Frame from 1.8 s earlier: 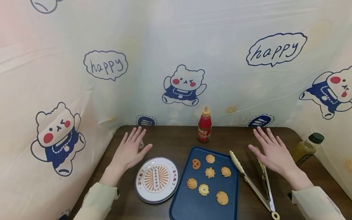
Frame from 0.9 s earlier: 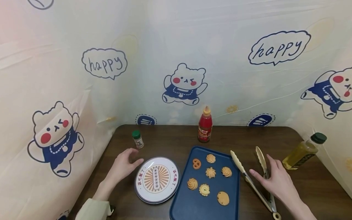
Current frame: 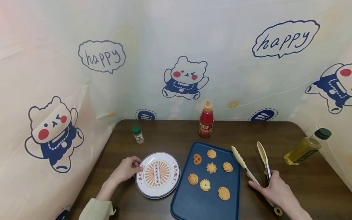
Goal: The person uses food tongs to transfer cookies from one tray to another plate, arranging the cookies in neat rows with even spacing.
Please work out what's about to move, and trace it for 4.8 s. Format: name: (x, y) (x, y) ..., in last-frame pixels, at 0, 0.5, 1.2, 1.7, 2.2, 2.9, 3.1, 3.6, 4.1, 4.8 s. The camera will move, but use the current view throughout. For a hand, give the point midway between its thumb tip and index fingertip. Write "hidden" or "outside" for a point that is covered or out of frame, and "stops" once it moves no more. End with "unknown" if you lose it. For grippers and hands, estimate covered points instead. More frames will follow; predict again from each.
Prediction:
metal tongs with cream tips: (259, 177) (262, 173) (259, 164) (256, 170) (253, 173) (249, 169) (244, 164) (218, 153) (193, 152) (175, 156)
round swirl cookie: (228, 167) (228, 167) (228, 167) (228, 167) (228, 167) (223, 162) (219, 158) (194, 151) (172, 152) (156, 158)
right hand: (257, 180) (261, 174) (259, 166) (257, 173) (254, 176) (251, 172) (244, 168) (217, 156) (193, 154) (174, 157)

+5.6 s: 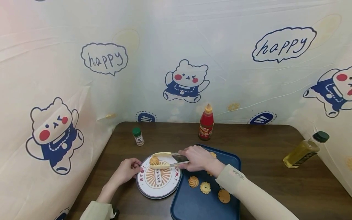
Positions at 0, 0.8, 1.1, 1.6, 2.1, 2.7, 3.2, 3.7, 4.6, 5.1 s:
metal tongs with cream tips: (175, 159) (184, 154) (195, 150) (221, 154) (232, 160) (234, 163) (234, 163) (234, 163) (216, 156) (201, 155)
round ridged cookie: (212, 156) (212, 156) (212, 156) (212, 156) (212, 156) (212, 156) (212, 156) (211, 156) (193, 151) (180, 152)
right hand: (173, 161) (184, 155) (196, 152) (222, 156) (233, 162) (235, 165) (235, 165) (234, 166) (216, 159) (202, 157)

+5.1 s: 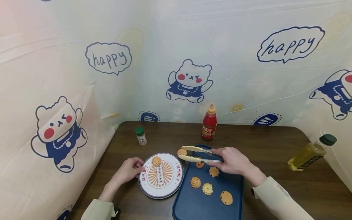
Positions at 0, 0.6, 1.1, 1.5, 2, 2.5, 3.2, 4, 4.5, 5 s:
metal tongs with cream tips: (203, 156) (191, 159) (187, 160) (187, 161) (187, 161) (188, 161) (200, 158) (219, 163) (222, 166) (222, 166)
round ridged cookie: (182, 153) (171, 158) (168, 160) stops
right hand: (204, 158) (192, 161) (189, 162) (189, 163) (189, 163) (189, 163) (201, 161) (220, 166) (223, 168) (222, 169)

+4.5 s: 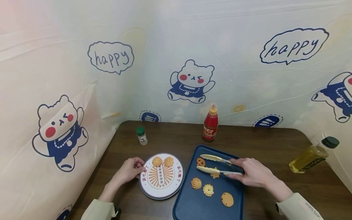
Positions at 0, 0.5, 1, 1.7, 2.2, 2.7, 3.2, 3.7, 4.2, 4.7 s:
metal tongs with cream tips: (223, 167) (223, 167) (224, 167) (218, 164) (203, 163) (187, 166) (176, 169) (171, 171) stops
pretzel-shaped cookie: (201, 163) (201, 163) (200, 162) (195, 160) (181, 161) (166, 166) (156, 171) (151, 173) stops
right hand: (224, 169) (224, 170) (224, 170) (219, 166) (204, 166) (189, 167) (178, 170) (172, 172) stops

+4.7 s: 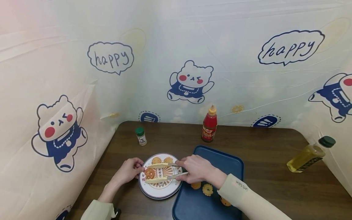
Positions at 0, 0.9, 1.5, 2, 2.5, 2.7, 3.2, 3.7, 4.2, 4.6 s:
metal tongs with cream tips: (169, 172) (178, 166) (205, 165) (225, 172) (233, 176) stops
right hand: (170, 173) (180, 167) (207, 168) (227, 174) (236, 179) (238, 180) stops

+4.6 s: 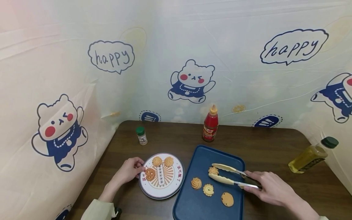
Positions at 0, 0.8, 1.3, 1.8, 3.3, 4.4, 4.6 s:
metal tongs with cream tips: (237, 177) (223, 170) (209, 166) (197, 166) (181, 172) (184, 170) (188, 168)
star-shaped cookie: (213, 171) (200, 165) (188, 163) (176, 165) (163, 173) stops
right hand: (240, 181) (225, 173) (212, 169) (199, 168) (184, 173) (187, 171) (192, 170)

